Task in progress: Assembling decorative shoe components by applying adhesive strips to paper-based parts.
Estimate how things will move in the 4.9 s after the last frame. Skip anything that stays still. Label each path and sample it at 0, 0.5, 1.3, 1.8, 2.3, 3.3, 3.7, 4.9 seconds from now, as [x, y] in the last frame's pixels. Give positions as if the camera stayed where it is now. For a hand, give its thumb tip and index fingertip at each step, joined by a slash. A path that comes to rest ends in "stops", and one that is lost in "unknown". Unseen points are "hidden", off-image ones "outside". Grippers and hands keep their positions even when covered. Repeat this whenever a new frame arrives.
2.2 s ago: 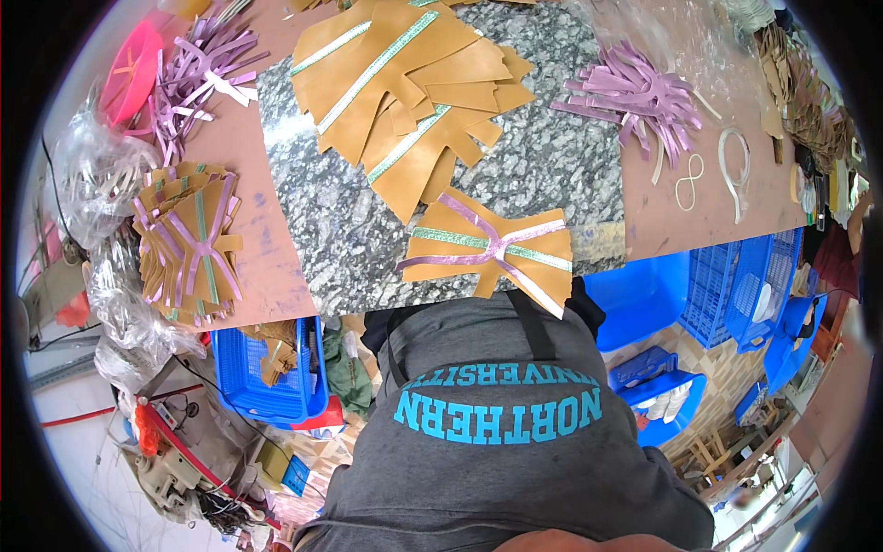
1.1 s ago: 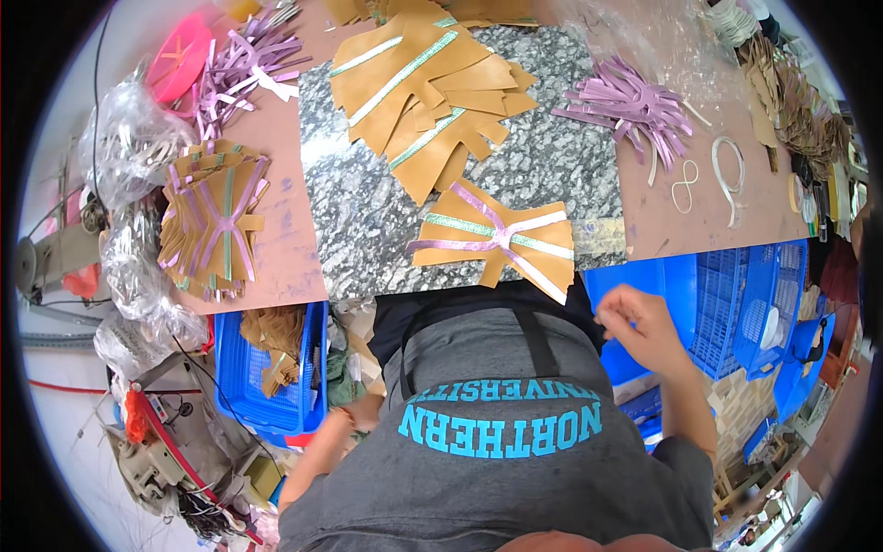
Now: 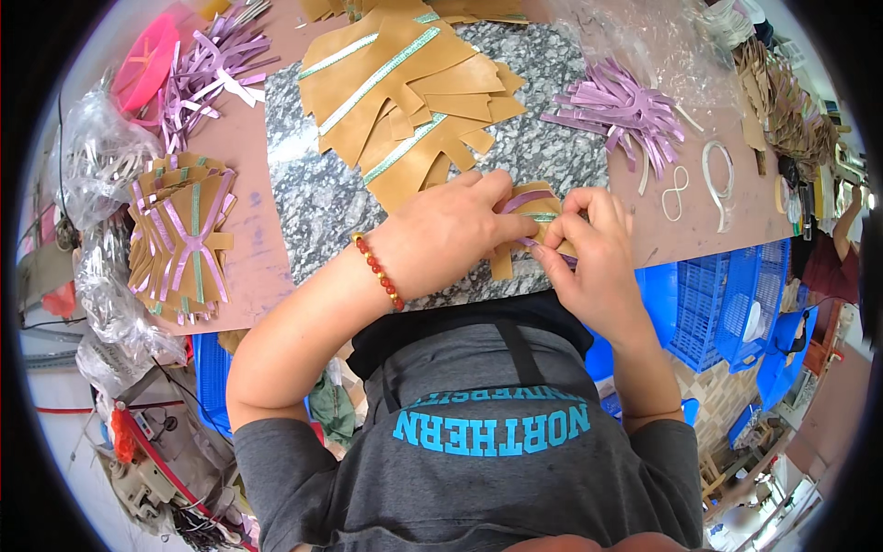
tan shoe upper with green stripe and purple cross strap: [524, 221] [511, 223] [505, 221] [499, 219] [482, 221] [492, 245] [497, 268] [494, 274]
left hand: [491, 248]/[532, 231] [485, 253]/[514, 218] [466, 261]/[501, 238] [463, 252]/[495, 236] [396, 219]/[412, 196] [413, 229]/[394, 190] [503, 238]/[510, 216] [483, 307]/[500, 283]
right hand: [539, 257]/[555, 244] [556, 234]/[565, 229] [575, 245]/[581, 243] [615, 233]/[625, 230] [473, 253]/[471, 242] [505, 238]/[502, 213] [531, 260]/[543, 211] [543, 223]/[560, 220]

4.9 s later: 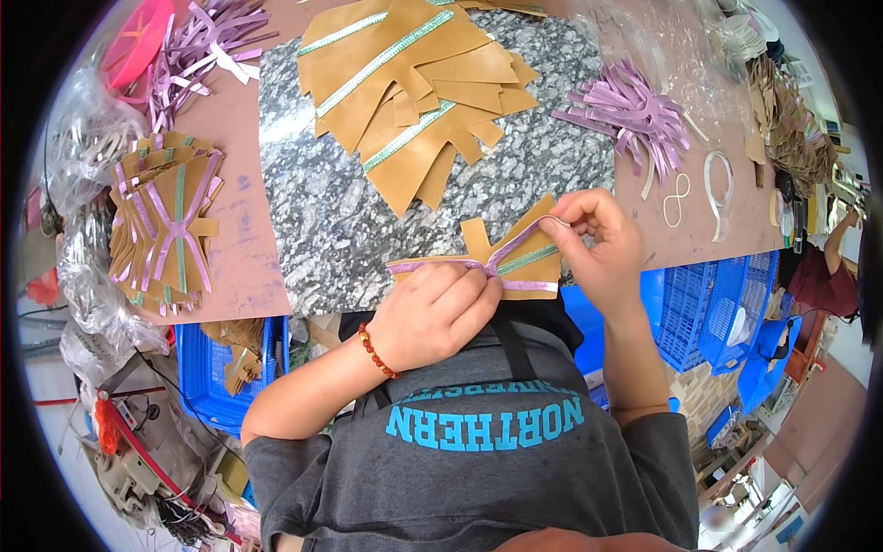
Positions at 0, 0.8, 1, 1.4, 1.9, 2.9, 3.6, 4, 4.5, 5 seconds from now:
tan shoe upper with green stripe and purple cross strap: [490, 270] [498, 265] [497, 266] [487, 272] [488, 224] [490, 246] [251, 228] [175, 236] stops
tan shoe upper with green stripe: [382, 59] [382, 59] [382, 59] [382, 59] [382, 59] [382, 59] [382, 59] [382, 59] [377, 40] [494, 256]
left hand: [478, 304]/[498, 281] [472, 301]/[498, 254] [476, 298]/[502, 253] [459, 256]/[476, 215] [467, 239]/[453, 225] [459, 223]/[458, 209] [210, 246]/[210, 236] [330, 108]/[328, 93] [345, 40]/[339, 36] [570, 203]/[608, 171]
right hand: [544, 222]/[562, 219] [560, 217]/[565, 214] [558, 212]/[563, 209] [579, 212]/[589, 196] [554, 247]/[561, 197] [503, 231]/[495, 200] [544, 198]/[537, 172] [513, 200]/[507, 175] [402, 274]/[400, 175] [646, 117]/[647, 104]

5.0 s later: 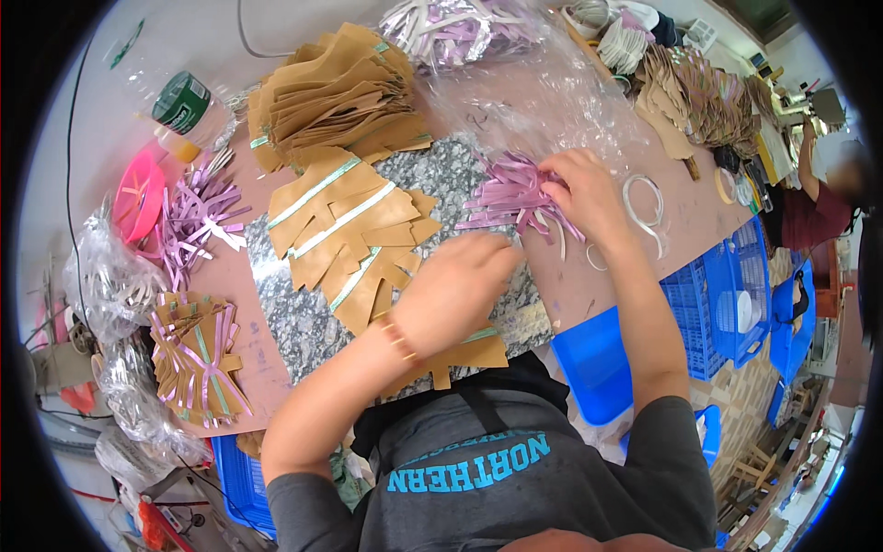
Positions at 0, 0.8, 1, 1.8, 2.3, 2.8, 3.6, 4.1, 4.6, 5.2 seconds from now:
purple cross-shaped strap: hidden [618, 136] [597, 149] [490, 347] [444, 341] [463, 382] [442, 345] [442, 341] [439, 342] [435, 343]
left hand: [495, 290]/[515, 254] [546, 244]/[546, 212] [543, 234]/[548, 205] [429, 268]/[462, 280] [412, 342]/[412, 335] [421, 377]/[418, 335] [422, 366]/[416, 336] [421, 361]/[408, 331] [420, 361]/[403, 324] [403, 350]/[396, 321]
right hand: [551, 183]/[548, 172] [621, 142]/[625, 139] [608, 149]/[610, 144] [509, 335]/[501, 326] [453, 332]/[461, 324] [473, 363]/[471, 361] [456, 333]/[458, 333] [452, 328]/[457, 322] stops

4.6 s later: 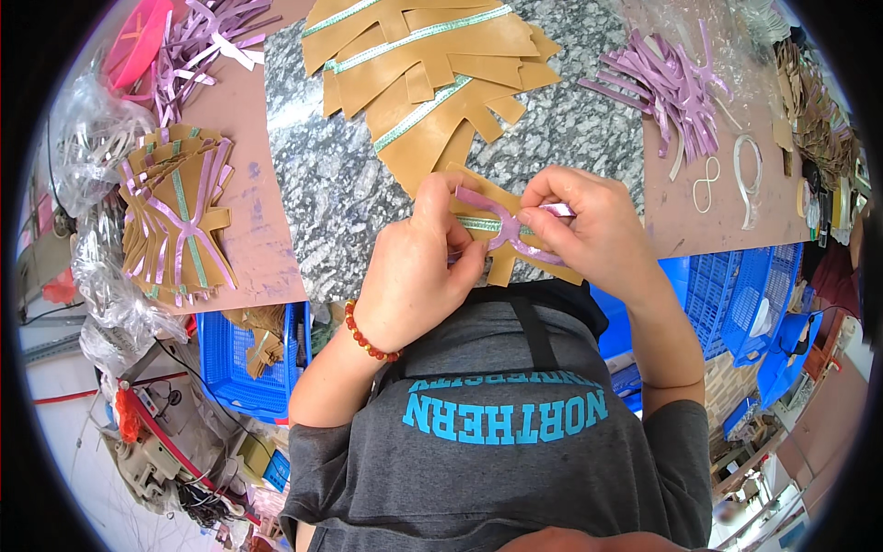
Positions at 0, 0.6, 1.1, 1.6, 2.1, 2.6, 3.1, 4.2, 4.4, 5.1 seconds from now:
purple cross-shaped strap: [509, 228] [509, 229] [511, 226] [514, 225] [494, 206] [512, 218] [511, 216] [521, 214] [522, 215] [504, 224]
left hand: [476, 246]/[468, 192] [463, 228]/[476, 184] [493, 270]/[513, 228] [494, 268]/[514, 228] [495, 271]/[505, 237] [498, 270]/[516, 230] [500, 270]/[517, 229] [511, 261]/[553, 234] [511, 259]/[555, 226] [481, 280]/[501, 259]
right hand: [528, 214]/[534, 206] [526, 212]/[535, 206] [565, 254]/[569, 248] [573, 202]/[580, 190] [498, 195]/[493, 178] [478, 180]/[468, 159] [472, 183]/[476, 157] [571, 286]/[584, 280] [580, 272]/[591, 262] [585, 272]/[601, 258]

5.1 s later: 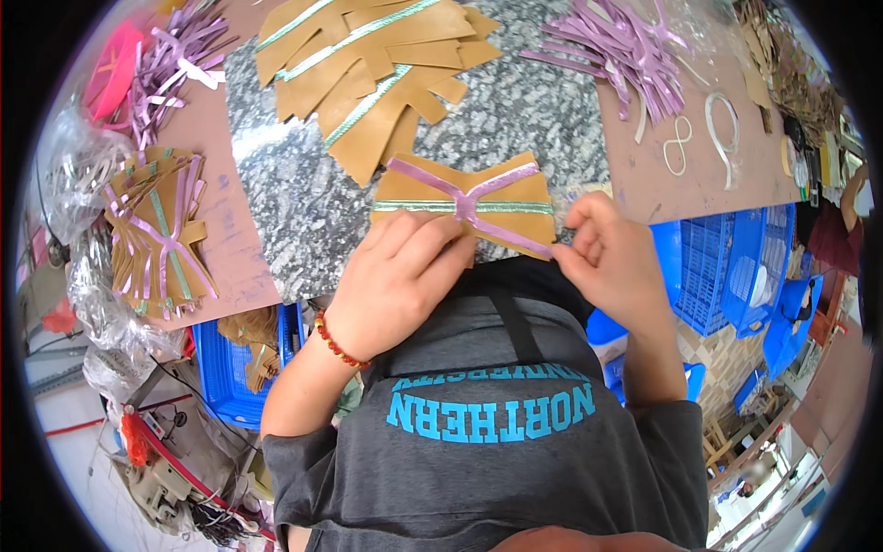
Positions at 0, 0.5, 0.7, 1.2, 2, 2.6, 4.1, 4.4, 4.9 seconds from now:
tan shoe upper with green stripe: [465, 208] [436, 199] [447, 191] [442, 212] [448, 214] [444, 215] [198, 226] [191, 225] [191, 225]
purple cross-shaped strap: [465, 207] [443, 212] [445, 181] [456, 208] [459, 229] [451, 231] [199, 227] [191, 225] [191, 225]
tan shoe upper with green stripe: [298, 19] [298, 19] [298, 19] [298, 19] [298, 19] [298, 19] [298, 19] [298, 19] outside
left hand: [447, 267]/[463, 242] [350, 237]/[338, 194] [370, 231]/[372, 179] [370, 236]/[377, 205] [382, 263]/[367, 246] [373, 252]/[355, 237] [181, 227]/[171, 208] [331, 91]/[336, 48] [286, 1]/outside
right hand: [558, 249]/[573, 233] [427, 241]/[419, 227] [422, 237]/[413, 223] [449, 235]/[446, 225] [450, 240]/[455, 227] [448, 242]/[456, 225] [591, 164]/[602, 154] [497, 138]/[502, 109] [362, 148]/[364, 60]

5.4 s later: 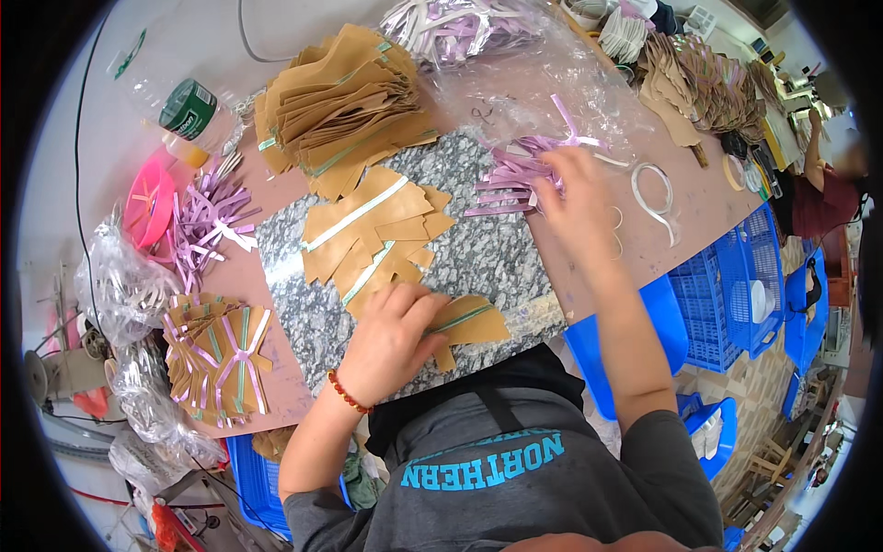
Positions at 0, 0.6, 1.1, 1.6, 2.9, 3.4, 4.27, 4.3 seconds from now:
purple cross-shaped strap: hidden [641, 239] [500, 318] [434, 330] [436, 328] stops
left hand: [437, 335]/[443, 310] [527, 204]/[546, 180] [458, 297]/[465, 272] [416, 356]/[403, 336] [425, 354]/[424, 345] [430, 360]/[436, 336] [435, 372]/[440, 337] [435, 375]/[440, 341]
right hand: [531, 188]/[534, 164] [627, 242]/[634, 234] [491, 315]/[497, 305] [435, 327]/[441, 323] [441, 318]/[443, 312] [472, 310]/[477, 304] [477, 272]/[475, 258] [467, 277]/[464, 264]

